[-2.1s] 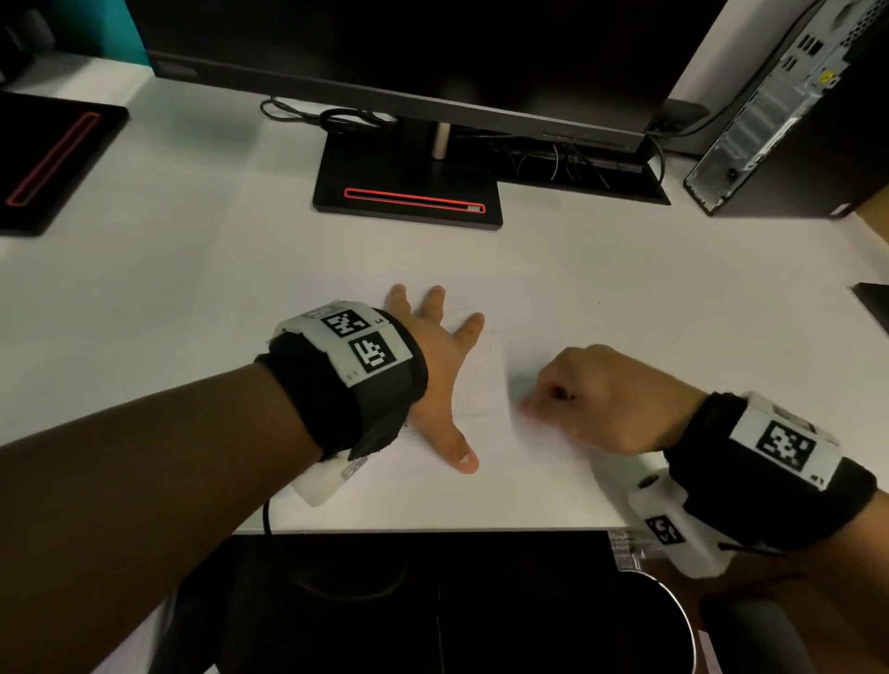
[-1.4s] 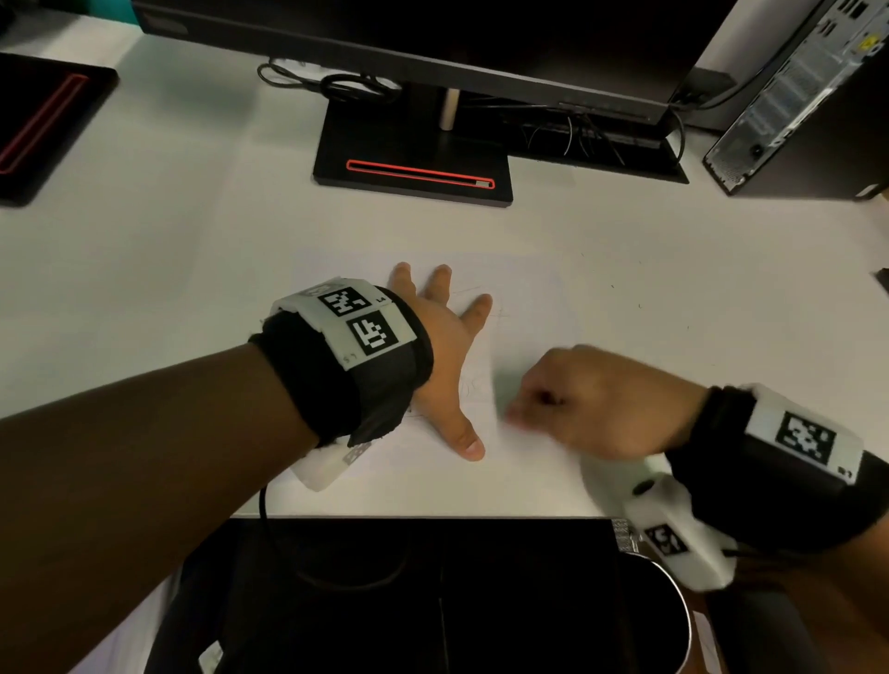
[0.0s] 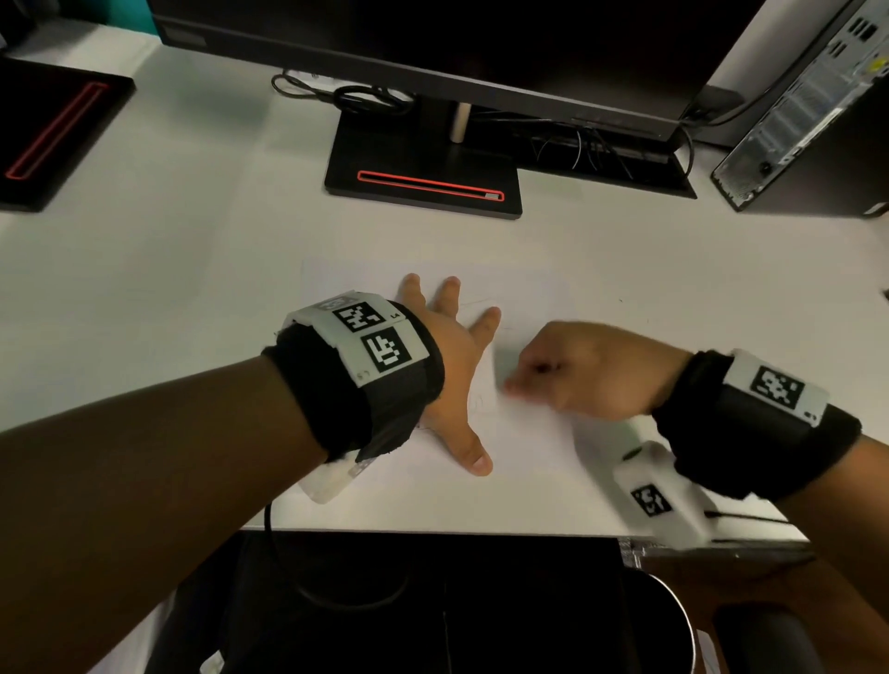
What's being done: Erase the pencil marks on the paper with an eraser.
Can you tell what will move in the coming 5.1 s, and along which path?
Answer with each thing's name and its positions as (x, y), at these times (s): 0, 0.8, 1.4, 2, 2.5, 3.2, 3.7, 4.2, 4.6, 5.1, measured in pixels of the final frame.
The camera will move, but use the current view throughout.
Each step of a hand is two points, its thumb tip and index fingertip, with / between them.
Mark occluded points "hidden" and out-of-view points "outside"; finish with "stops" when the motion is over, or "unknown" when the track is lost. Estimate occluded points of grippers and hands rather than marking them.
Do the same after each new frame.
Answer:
small white eraser: hidden hidden hidden hidden hidden hidden hidden (561, 297) (640, 300) (600, 295)
left hand: (485, 469)/(490, 306) (487, 469)/(490, 305) (484, 469)/(489, 306) (482, 471)/(488, 308) (481, 467)/(480, 300) (481, 468)/(482, 301) (482, 468)/(474, 297) (478, 469)/(473, 300) (479, 470)/(475, 301) (479, 503)/(481, 318)
right hand: (502, 379)/(561, 393) (493, 363)/(547, 382) (503, 336)/(549, 357) (509, 319)/(550, 338) (500, 319)/(539, 343) (504, 288)/(531, 318) (511, 282)/(536, 317) (548, 294)/(567, 321) (632, 293)/(634, 314) (595, 287)/(587, 306)

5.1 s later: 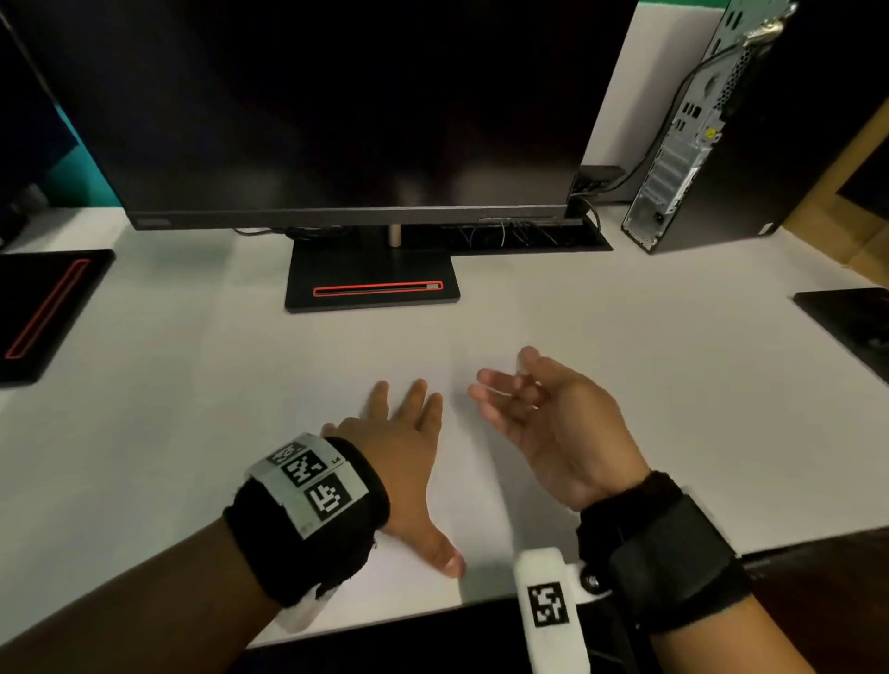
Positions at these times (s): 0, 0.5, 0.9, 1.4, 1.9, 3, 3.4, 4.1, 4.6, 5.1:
small white eraser: (524, 364) (495, 378) hidden hidden hidden hidden hidden hidden hidden hidden
left hand: (455, 576)/(436, 399) (451, 550)/(424, 400) (441, 507)/(436, 389) stops
right hand: (519, 357)/(514, 376) (492, 378)/(509, 401) (481, 407)/(509, 433) (471, 406)/(503, 429) (460, 434)/(499, 452) (449, 425)/(488, 439) (459, 390)/(496, 408) (447, 384)/(484, 406) (451, 382)/(481, 400) (482, 400)/(516, 414)

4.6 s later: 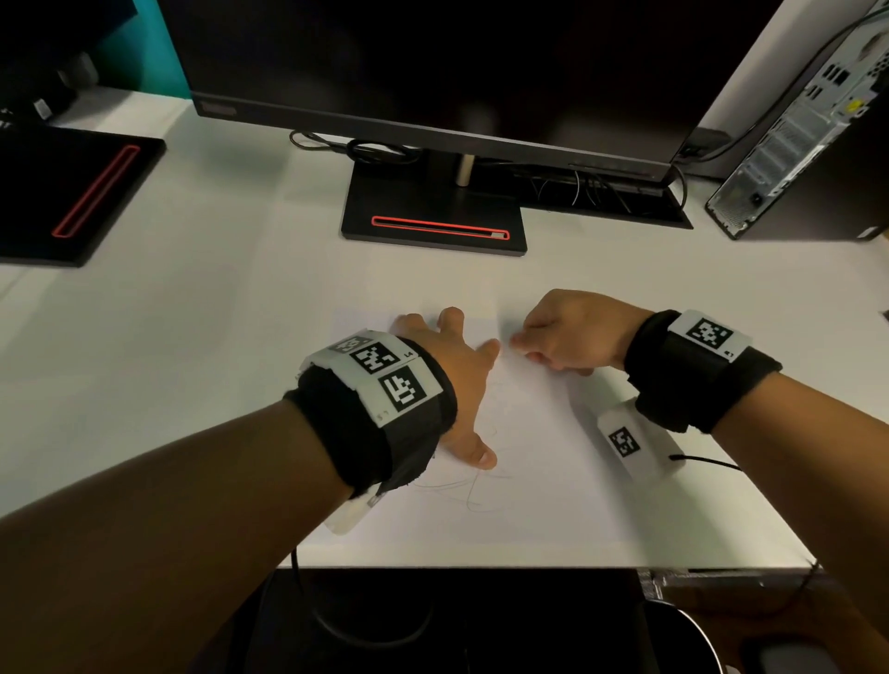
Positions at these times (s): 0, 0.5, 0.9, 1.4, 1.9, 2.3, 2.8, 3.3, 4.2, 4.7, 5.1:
small white eraser: hidden hidden (553, 338) (651, 330) hidden hidden hidden hidden hidden hidden hidden
left hand: (491, 461)/(485, 344) (489, 464)/(488, 344) (488, 460)/(483, 319) (478, 499)/(494, 356) (479, 496)/(494, 350) (488, 493)/(493, 345) stops
right hand: (511, 338)/(544, 363) (542, 363)/(580, 384) (556, 328)/(556, 354) (633, 331)/(623, 343) (523, 394)/(551, 433) (501, 416)/(536, 450) (535, 394)/(566, 430) (516, 392)/(545, 428) (512, 413)/(549, 440) (522, 442)/(571, 464) (528, 435)/(576, 457)

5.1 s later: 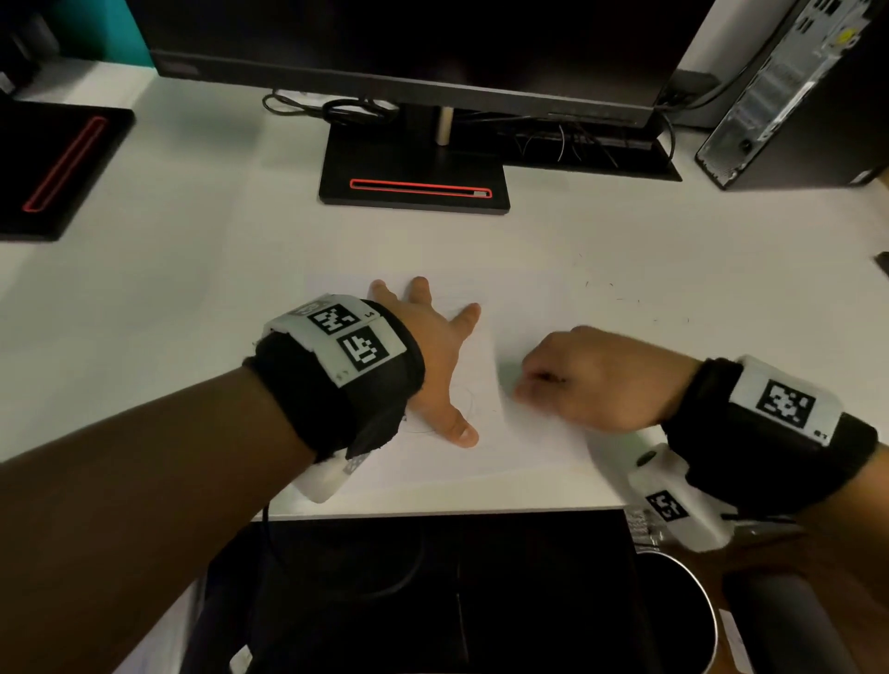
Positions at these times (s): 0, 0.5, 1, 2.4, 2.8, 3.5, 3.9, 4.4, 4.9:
left hand: (475, 438)/(472, 298) (473, 435)/(473, 297) (487, 428)/(496, 306) (489, 450)/(504, 316) (485, 448)/(503, 315) (475, 466)/(506, 318) stops
right hand: (511, 387)/(558, 406) (531, 387)/(580, 409) (540, 406)/(581, 430) (508, 380)/(549, 411) (490, 397)/(529, 423) (476, 414)/(522, 438) (498, 374)/(537, 398) (477, 395)/(512, 420) (467, 424)/(512, 443)

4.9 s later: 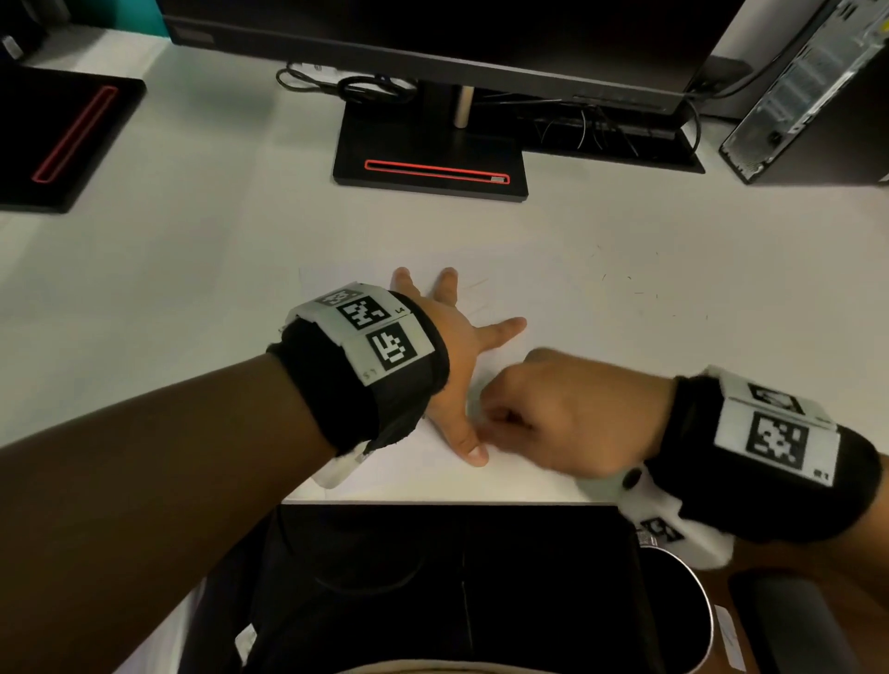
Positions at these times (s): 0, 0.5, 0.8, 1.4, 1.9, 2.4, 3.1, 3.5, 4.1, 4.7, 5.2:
small white eraser: hidden hidden hidden (491, 366) (486, 355) (498, 349) (516, 340) (660, 247) (530, 259) (606, 243) hidden
left hand: (487, 456)/(519, 308) (487, 457)/(517, 309) (489, 454)/(519, 306) (487, 458)/(506, 319) (488, 456)/(491, 326) (487, 462)/(514, 296) (447, 394)/(451, 263) (444, 394)/(452, 269) (450, 392)/(456, 235) (454, 388)/(452, 271) (447, 386)/(460, 287)
right hand: (480, 414)/(525, 436) (505, 380)/(544, 398) (515, 384)/(562, 398) (497, 372)/(511, 389) (490, 355)/(516, 379) (491, 368)/(533, 392) (514, 332)/(507, 360) (655, 251)/(650, 271) (528, 253)/(529, 275) (598, 247)/(596, 260) (574, 268)/(599, 268)

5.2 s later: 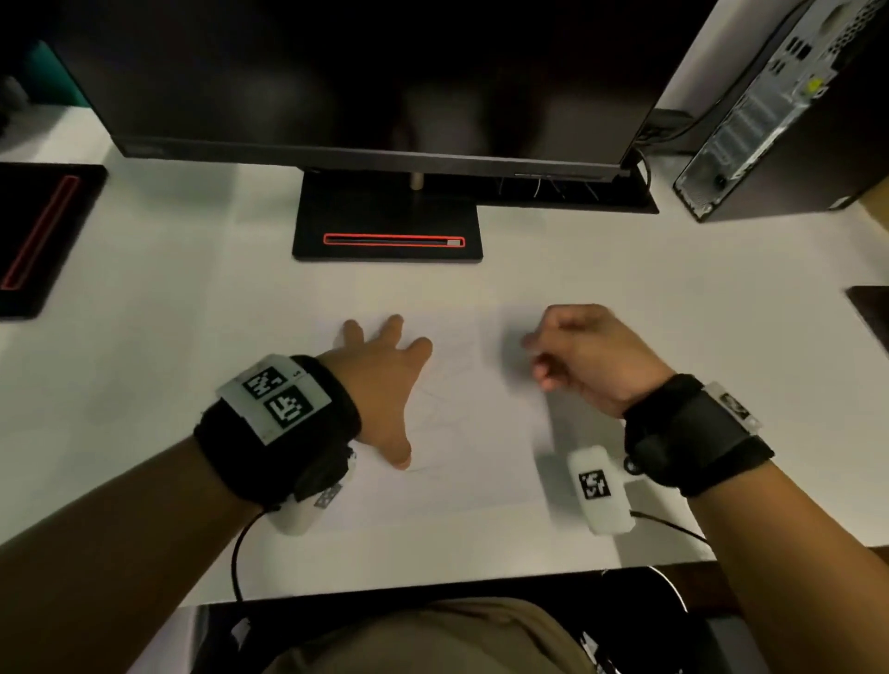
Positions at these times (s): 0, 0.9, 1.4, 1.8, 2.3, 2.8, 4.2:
left hand: (406, 468)/(419, 360) (447, 463)/(458, 338) (447, 465)/(459, 337) (447, 467)/(457, 338) (446, 465)/(459, 337) (447, 470)/(459, 339) (442, 486)/(463, 350)
right hand: (522, 344)/(542, 349) (478, 400)/(485, 401) (469, 424)/(477, 428) (470, 416)/(478, 419) (525, 359)/(530, 366) (548, 363)/(555, 365) (465, 420)/(494, 442)

